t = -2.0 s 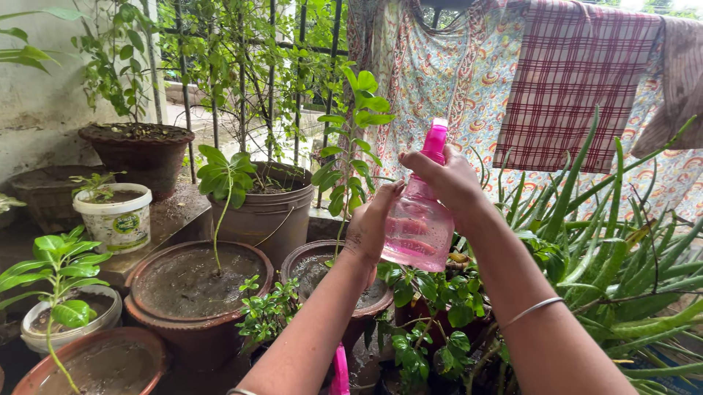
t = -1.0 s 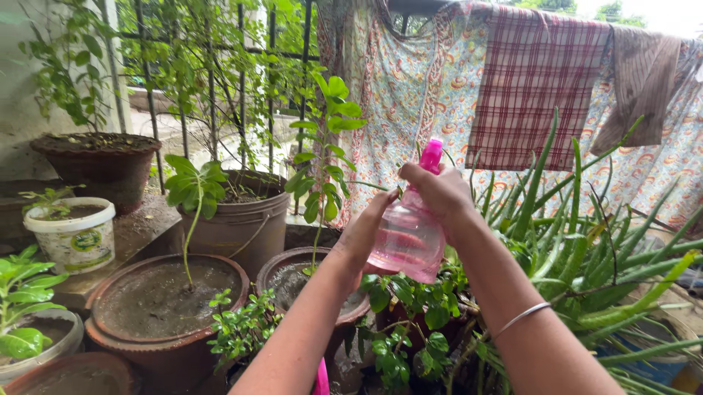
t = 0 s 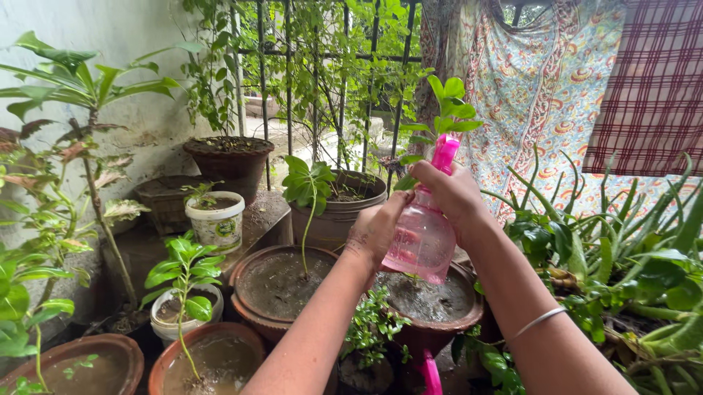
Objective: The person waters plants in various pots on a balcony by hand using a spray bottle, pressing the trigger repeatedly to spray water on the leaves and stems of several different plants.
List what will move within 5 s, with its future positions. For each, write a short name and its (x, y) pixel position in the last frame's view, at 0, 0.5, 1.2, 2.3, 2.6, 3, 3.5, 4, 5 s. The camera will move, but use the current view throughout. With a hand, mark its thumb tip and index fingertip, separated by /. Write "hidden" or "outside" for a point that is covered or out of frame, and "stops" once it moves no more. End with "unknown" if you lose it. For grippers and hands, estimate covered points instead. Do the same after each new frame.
pink spray bottle: (426, 221) (368, 208) (319, 188) (262, 170) (272, 176) (282, 211) (284, 220) (290, 228) (288, 243)
left hand: (399, 190)/(420, 204) (338, 176)/(358, 196) (277, 151)/(304, 189) (216, 148)/(246, 165) (222, 156)/(241, 185) (251, 189)/(255, 222) (250, 202)/(259, 236) (264, 212)/(266, 240) (264, 227)/(265, 248)
right hand: (416, 169)/(418, 172) (355, 157)/(365, 155) (298, 134)/(307, 145) (237, 119)/(254, 118) (244, 130)/(254, 134) (255, 167)/(254, 176) (258, 183)/(253, 193) (266, 195)/(262, 205) (265, 209)/(260, 217)

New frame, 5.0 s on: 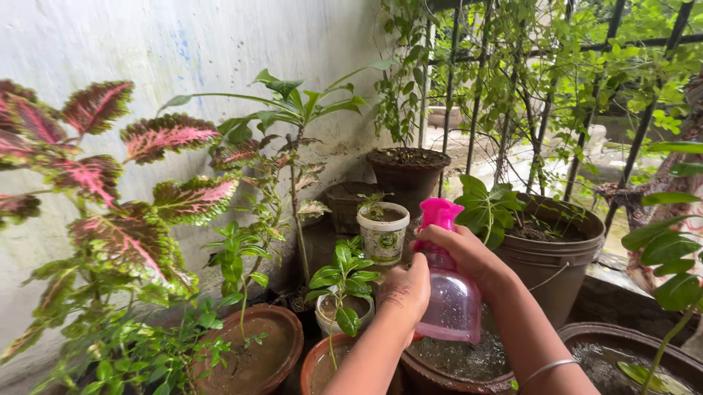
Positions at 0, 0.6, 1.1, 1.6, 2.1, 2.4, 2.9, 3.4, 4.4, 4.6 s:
pink spray bottle: (445, 276) (391, 267) (350, 255) (334, 225) (341, 224) (361, 222) (395, 224) (420, 236) (372, 279) (353, 282)
left hand: (420, 254)/(418, 274) (361, 240)/(361, 265) (315, 227)/(318, 255) (298, 193)/(299, 225) (305, 191)/(313, 221) (324, 188)/(332, 219) (364, 184)/(398, 213) (382, 201)/(411, 228) (336, 254)/(348, 272) (315, 252)/(323, 277)
right hand: (424, 232)/(418, 239) (361, 218)/(355, 218) (321, 207)/(317, 207) (303, 177)/(301, 169) (311, 177)/(311, 169) (326, 174)/(327, 171) (369, 171)/(372, 175) (390, 192)/(384, 176) (341, 237)/(332, 231) (329, 239)/(323, 241)

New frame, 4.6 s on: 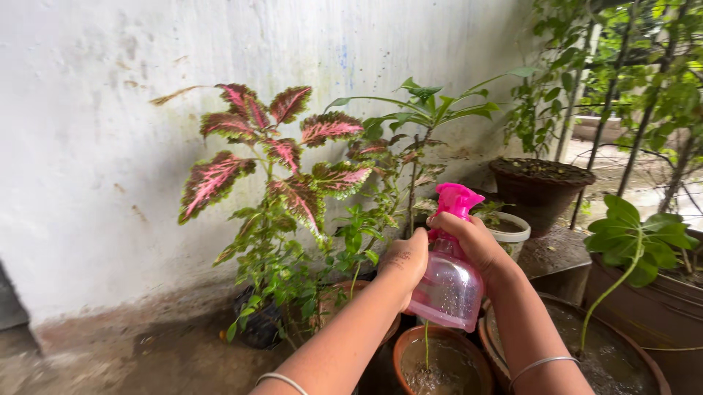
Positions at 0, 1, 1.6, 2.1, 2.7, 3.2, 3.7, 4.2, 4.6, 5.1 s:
pink spray bottle: (450, 263) (413, 280) (426, 274) (411, 241) (332, 214) (287, 198) (243, 166) (234, 152) (269, 158) (286, 144)
left hand: (422, 230)/(423, 255) (382, 256)/(389, 270) (395, 246)/(414, 277) (374, 205)/(389, 224) (296, 169)/(316, 202) (246, 150)/(287, 187) (209, 119)/(260, 146) (195, 102)/(248, 136) (228, 108)/(278, 148) (244, 95)/(294, 129)
right hand: (436, 220)/(430, 222) (380, 248)/(377, 260) (395, 235)/(394, 237) (378, 197)/(376, 208) (302, 167)/(300, 175) (264, 143)/(270, 152) (218, 110)/(227, 121) (210, 99)/(214, 107) (241, 107)/(250, 116) (259, 87)/(270, 106)

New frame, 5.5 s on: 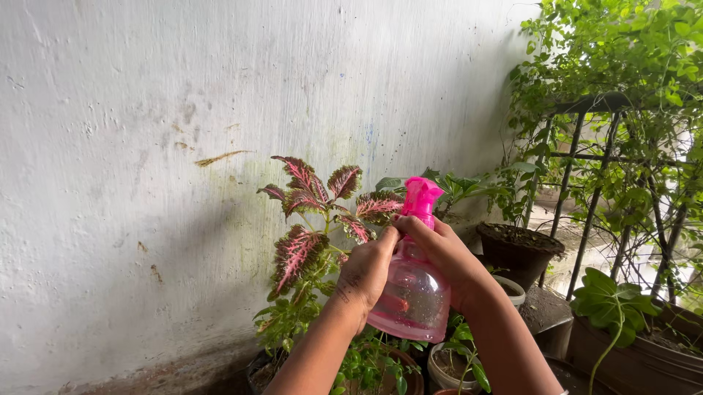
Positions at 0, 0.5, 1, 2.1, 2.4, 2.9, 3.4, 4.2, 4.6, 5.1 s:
pink spray bottle: (414, 268) (471, 275) (473, 271) (492, 287) (479, 296) (484, 302) (499, 303) (516, 272) (508, 269) (474, 268)
left hand: (391, 230)/(408, 255) (456, 248)/(464, 267) (447, 254)/(464, 272) (469, 271)/(474, 303) (457, 278)/(462, 311) (462, 284)/(466, 316) (484, 286)/(487, 305) (484, 252)/(494, 277) (478, 247)/(491, 273) (446, 249)/(458, 272)
right hand: (406, 219)/(398, 226) (460, 227)/(453, 233) (458, 230)/(449, 236) (468, 254)/(459, 260) (460, 262)/(448, 266) (465, 268)/(457, 269) (487, 267)/(482, 264) (505, 244)/(500, 241) (491, 234)/(486, 235) (457, 235)/(456, 237)

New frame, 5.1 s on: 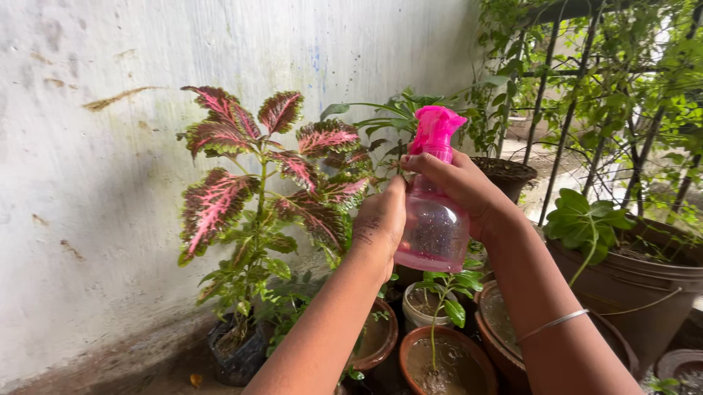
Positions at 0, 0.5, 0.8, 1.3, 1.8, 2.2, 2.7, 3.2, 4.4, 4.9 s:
pink spray bottle: (434, 199) (421, 207) (417, 209) (454, 218) (493, 231) (506, 252) (523, 277) (515, 274) (498, 290) (520, 264)
left hand: (400, 179)/(416, 206) (387, 180)/(394, 214) (387, 189)/(404, 218) (425, 197)/(442, 222) (466, 206)/(479, 242) (477, 226)/(494, 255) (493, 254)/(496, 275) (488, 254)/(489, 276) (473, 271)/(476, 285) (499, 236)/(474, 256)
right hand: (412, 160)/(412, 163) (397, 172)/(392, 169) (396, 172)/(393, 168) (433, 179)/(431, 169) (468, 193)/(468, 190) (482, 216)/(485, 214) (497, 242)/(494, 236) (493, 239)/(488, 228) (487, 251)/(487, 243) (510, 219)/(507, 211)

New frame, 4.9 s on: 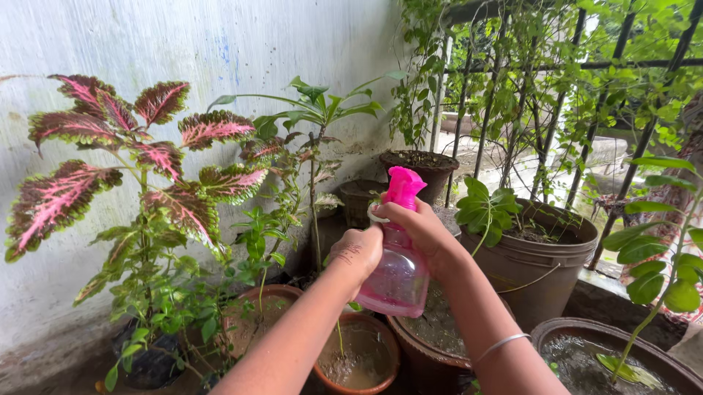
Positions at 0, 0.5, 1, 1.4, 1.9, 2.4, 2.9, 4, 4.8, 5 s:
pink spray bottle: (397, 249) (392, 245) (363, 248) (364, 224) (353, 162) (338, 139) (339, 106) (385, 111) (415, 124) (426, 126)
left hand: (377, 224)/(365, 245) (370, 219)/(368, 234) (342, 220)/(344, 235) (343, 189)/(350, 213) (323, 133)/(338, 164) (299, 110)/(314, 145) (322, 81)/(323, 108) (390, 85)/(364, 114) (419, 94)/(394, 130) (430, 94)/(402, 125)
right hand: (379, 207)/(384, 201) (368, 198)/(362, 195) (338, 203)/(336, 197) (343, 177)/(346, 172) (322, 111)/(328, 105) (302, 90)/(308, 89) (309, 51)/(322, 65) (362, 74)/(358, 96) (396, 84)/(392, 100) (407, 86)/(404, 100)

